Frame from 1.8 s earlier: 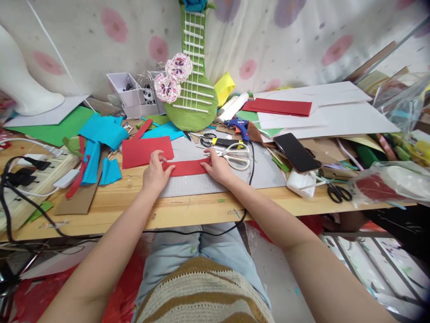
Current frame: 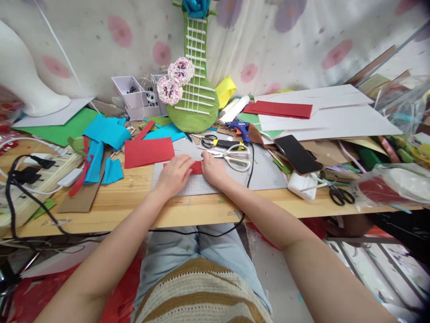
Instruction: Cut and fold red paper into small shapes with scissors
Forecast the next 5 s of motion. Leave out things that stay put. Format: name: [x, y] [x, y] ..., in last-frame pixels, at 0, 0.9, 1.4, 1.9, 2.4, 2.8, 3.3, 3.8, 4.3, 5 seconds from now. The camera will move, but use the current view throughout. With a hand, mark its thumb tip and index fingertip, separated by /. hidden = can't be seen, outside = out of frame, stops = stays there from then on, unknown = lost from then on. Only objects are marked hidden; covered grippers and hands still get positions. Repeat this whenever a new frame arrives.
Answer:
folded red paper: [186, 168] [183, 168] [183, 169] [184, 168] [186, 168] [191, 168] [189, 167] [180, 157] [184, 159] [180, 170]
white-handled scissors: [232, 157] [232, 157] [232, 157] [232, 157] [232, 157] [228, 156] [231, 152] [227, 143] stops
left hand: [188, 169]/[192, 161] [199, 185]/[197, 169] [198, 188]/[196, 168] [198, 187]/[195, 168] [176, 193]/[167, 172] [190, 168]/[189, 157] [192, 167]/[189, 163] [179, 154]/[177, 146] [179, 161]/[181, 155] [182, 157]/[179, 154]
right hand: [204, 161]/[203, 158] [205, 160]/[204, 157] [206, 161]/[205, 157] [204, 169]/[196, 157] [212, 166]/[202, 157] [234, 161]/[230, 152] [234, 150]/[234, 142] [229, 145]/[230, 140] [201, 157]/[192, 146] [192, 156]/[185, 155]

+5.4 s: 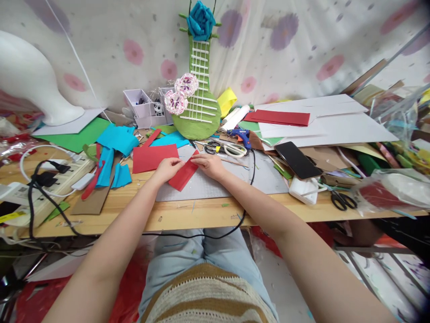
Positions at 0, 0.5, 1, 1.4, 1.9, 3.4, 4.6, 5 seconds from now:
left hand: [187, 163]/[186, 165] [191, 171]/[187, 168] [188, 172]/[187, 169] [186, 172]/[187, 169] [187, 167]/[185, 170] [181, 162]/[173, 160] [178, 184]/[181, 174] [178, 188]/[181, 177]
right hand: [195, 162]/[189, 162] [193, 167]/[186, 165] [192, 169]/[186, 168] [188, 169]/[186, 170] [189, 165]/[188, 166] [192, 162]/[191, 165] [194, 188]/[187, 189] [189, 184]/[191, 186]

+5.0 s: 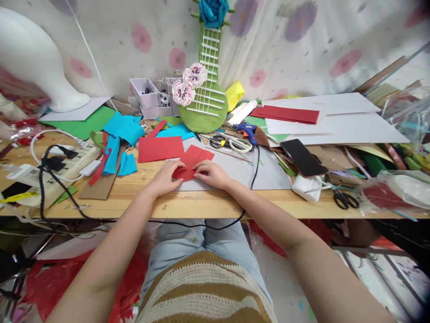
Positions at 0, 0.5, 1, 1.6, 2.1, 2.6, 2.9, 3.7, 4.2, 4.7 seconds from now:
folded red paper: [192, 161] [192, 161] [193, 161] [192, 161] [194, 162] [193, 162] [194, 162] [190, 164] [191, 164] [185, 171]
left hand: [182, 179]/[186, 168] [180, 178]/[186, 168] [183, 172]/[185, 170] [188, 175]/[189, 171] [188, 178]/[190, 172] [189, 177]/[190, 171] [189, 178]/[190, 172] [188, 163]/[182, 155] [193, 161]/[190, 148] [206, 157]/[204, 155]
right hand: [194, 175]/[195, 178] [195, 174]/[197, 176] [193, 174]/[196, 176] [194, 174]/[195, 170] [197, 176]/[200, 159] [189, 177]/[195, 151] [199, 175]/[206, 150] [211, 160]/[211, 150] [211, 161]/[211, 153] [217, 158]/[216, 151]

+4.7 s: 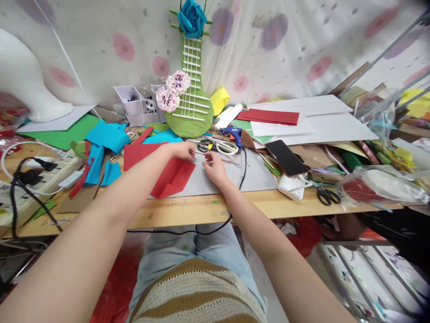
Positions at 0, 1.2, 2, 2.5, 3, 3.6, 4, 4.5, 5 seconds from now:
folded red paper: [173, 177] [188, 177] [189, 179] stops
left hand: [193, 162]/[192, 160] [187, 171]/[190, 166] [188, 172]/[192, 164] [189, 172]/[191, 164] [185, 168]/[189, 164] stops
right hand: [204, 163]/[203, 156] [201, 159]/[197, 156] [195, 159]/[196, 159] [198, 154]/[201, 147] [193, 161]/[190, 161] [193, 165]/[187, 166] [195, 166]/[187, 166] [195, 167]/[188, 167] [197, 170]/[188, 166]

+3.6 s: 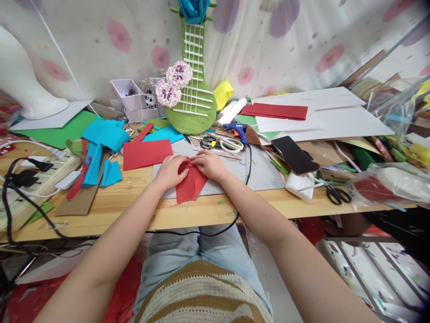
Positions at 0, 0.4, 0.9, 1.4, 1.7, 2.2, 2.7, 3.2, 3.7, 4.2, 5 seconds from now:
folded red paper: [191, 181] [191, 181] [191, 181] [191, 181] [191, 181] [191, 181] [187, 182] [188, 181] [188, 153] [189, 162] [189, 163]
left hand: [187, 169]/[189, 162] [187, 169]/[189, 161] [187, 169]/[191, 161] [188, 168]/[190, 160] [190, 170]/[194, 162] [190, 170]/[192, 161] [193, 157]/[193, 160] [190, 164]/[193, 162] [179, 156]/[180, 153] [174, 163]/[171, 156] [180, 177]/[182, 174]
right hand: [196, 163]/[190, 164] [198, 165]/[190, 165] [198, 166]/[190, 166] [200, 169]/[190, 165] [202, 170]/[189, 166] [207, 172]/[197, 171] [213, 160]/[207, 161] [212, 159]/[206, 158] [220, 153]/[210, 137] [196, 172]/[191, 174] [190, 172]/[193, 175]

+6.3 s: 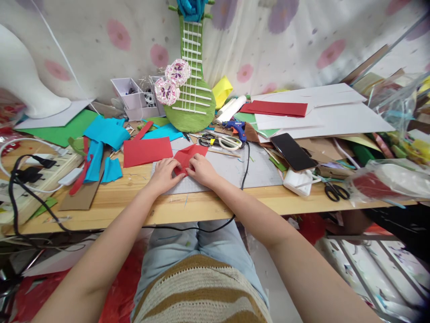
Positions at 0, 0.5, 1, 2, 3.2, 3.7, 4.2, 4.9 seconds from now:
folded red paper: [187, 159] [188, 158] [186, 161] [190, 160] [182, 151] [184, 163] stops
left hand: [184, 174]/[181, 170] [185, 174]/[184, 170] [185, 174]/[183, 170] [179, 167]/[173, 157] [166, 148]/[172, 140] [174, 146]/[185, 137] [191, 181]/[194, 173] [191, 174]/[191, 172]
right hand: [187, 168]/[190, 170] [186, 171]/[185, 160] [193, 168]/[183, 158] [210, 155]/[204, 147] [195, 152]/[193, 147] [194, 160]/[197, 149] [207, 164]/[197, 167] [195, 182]/[196, 167]

